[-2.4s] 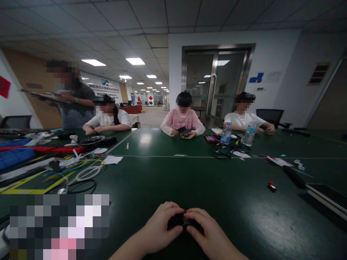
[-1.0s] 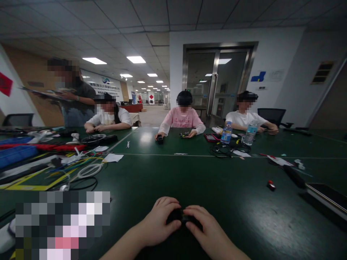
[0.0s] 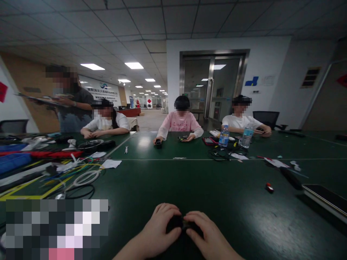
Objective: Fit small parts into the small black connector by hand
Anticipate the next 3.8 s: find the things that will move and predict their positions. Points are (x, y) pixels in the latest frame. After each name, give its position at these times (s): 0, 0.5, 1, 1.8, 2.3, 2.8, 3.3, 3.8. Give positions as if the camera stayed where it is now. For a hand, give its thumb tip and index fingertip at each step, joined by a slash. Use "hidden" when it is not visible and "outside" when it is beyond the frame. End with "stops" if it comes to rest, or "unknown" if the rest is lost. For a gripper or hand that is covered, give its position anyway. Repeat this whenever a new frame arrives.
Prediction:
left hand: (177, 231)/(183, 218) (178, 232)/(184, 219) (179, 231)/(184, 219) (179, 232)/(183, 219) (180, 234)/(183, 219) (178, 234)/(182, 216) (180, 238)/(184, 218) (177, 239)/(184, 216)

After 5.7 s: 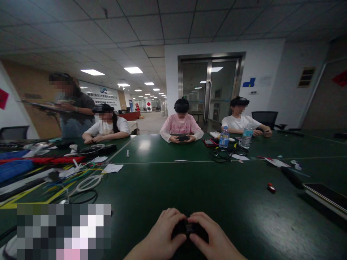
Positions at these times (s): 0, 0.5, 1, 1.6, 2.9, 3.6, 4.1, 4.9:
left hand: (182, 240)/(188, 224) (182, 240)/(188, 223) (181, 240)/(188, 223) (183, 240)/(188, 223) (185, 247)/(189, 228) (184, 237)/(188, 223) (184, 237)/(187, 220) (187, 245)/(190, 222)
right hand: (193, 238)/(186, 224) (198, 215)/(194, 205) (191, 235)/(188, 223) (193, 236)/(187, 227) unknown

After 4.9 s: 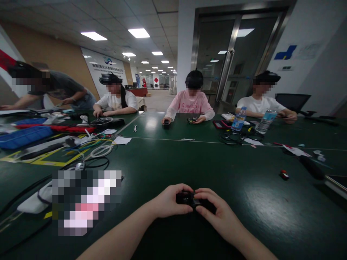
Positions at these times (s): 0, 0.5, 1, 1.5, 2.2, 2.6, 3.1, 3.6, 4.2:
small gray metal insert: (195, 202) (198, 198) (217, 182) (222, 180) (219, 180) (203, 192) (197, 198) (195, 202) (196, 197)
right hand: (198, 206)/(192, 199) (200, 202)/(195, 195) (218, 184)/(217, 176) (224, 182)/(222, 175) (218, 183)/(218, 177) (204, 196)/(202, 188) (198, 202)/(195, 195) (198, 208)/(192, 200) (200, 204)/(195, 189)

